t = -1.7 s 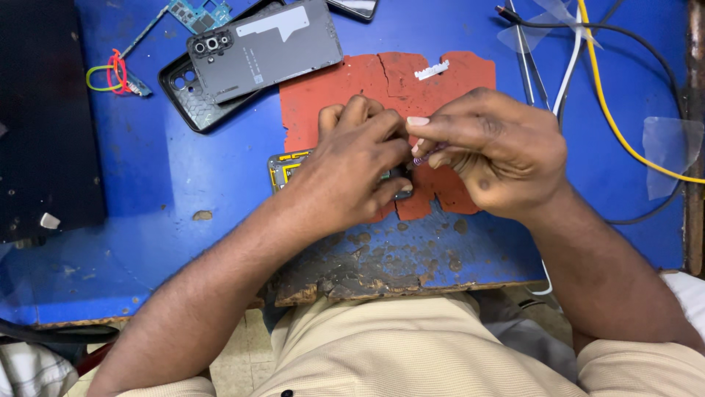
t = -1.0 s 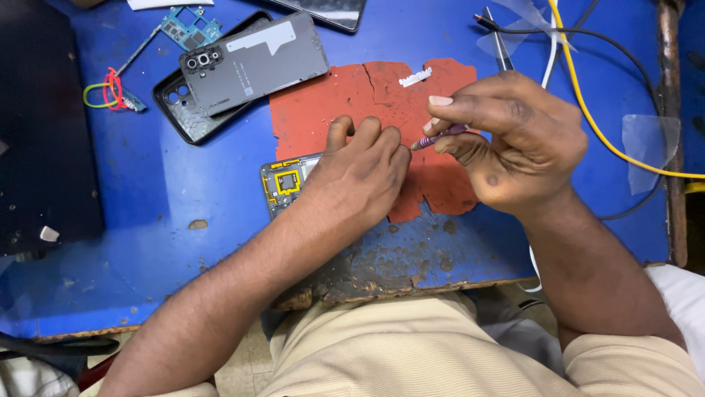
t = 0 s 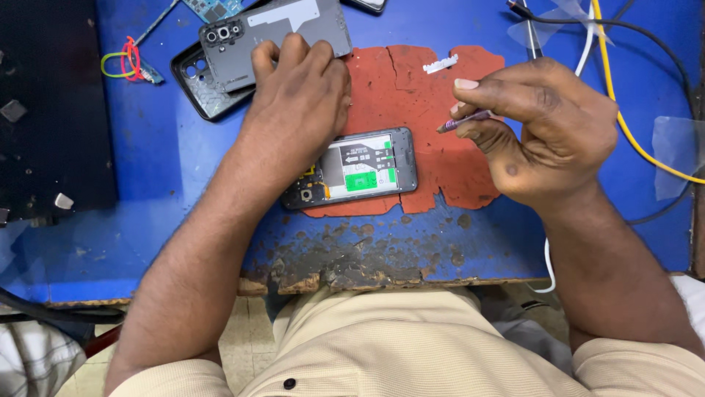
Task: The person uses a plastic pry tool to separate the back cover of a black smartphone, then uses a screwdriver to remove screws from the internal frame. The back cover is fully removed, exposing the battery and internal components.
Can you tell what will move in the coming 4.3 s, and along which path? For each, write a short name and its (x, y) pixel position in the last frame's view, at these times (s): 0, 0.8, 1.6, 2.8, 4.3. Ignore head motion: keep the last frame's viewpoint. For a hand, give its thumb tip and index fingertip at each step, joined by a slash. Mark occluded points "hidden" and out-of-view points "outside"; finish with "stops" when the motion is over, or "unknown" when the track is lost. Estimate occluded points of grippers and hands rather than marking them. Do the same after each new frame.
small purple screwdriver: (465, 120) (403, 157) (399, 172) (398, 153) (401, 157)
left hand: (345, 97)/(334, 83) (388, 201)/(392, 127) (398, 199)/(401, 125) (377, 158)/(390, 145) (371, 162)/(379, 152)
right hand: (452, 116)/(469, 84) (408, 155)/(401, 127) (398, 165)/(397, 155) (442, 153)/(394, 139) (403, 170)/(389, 138)

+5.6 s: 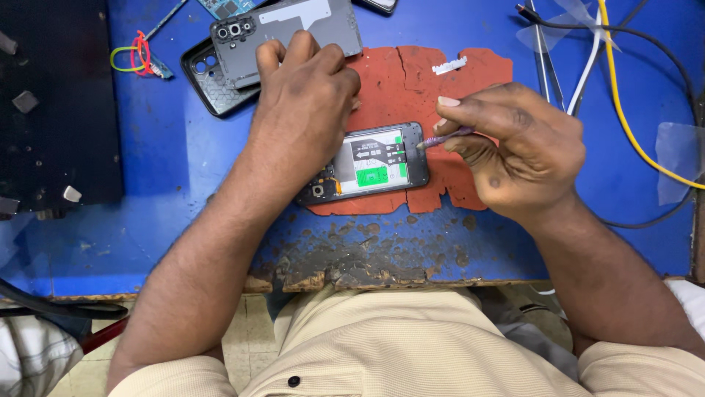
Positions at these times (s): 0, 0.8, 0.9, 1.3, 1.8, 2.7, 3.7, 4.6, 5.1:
small purple screwdriver: (445, 137) (414, 171) (414, 171) (413, 173) hidden hidden hidden (413, 178) (435, 163)
left hand: (354, 96)/(350, 94) (379, 151)/(391, 148) (377, 150)/(391, 147) (385, 158)/(400, 149) (409, 203)/(411, 185) (395, 180)/(400, 169) (394, 186)/(399, 167) (401, 184)/(408, 163) (374, 113)/(370, 104)
right hand: (441, 132)/(448, 103) (416, 164)/(406, 142) (415, 163)/(405, 142) (419, 158)/(403, 145) (425, 194)/(408, 192) (451, 175)/(412, 176) (456, 175)/(410, 181) (460, 171)/(419, 160) (445, 149)/(421, 129)

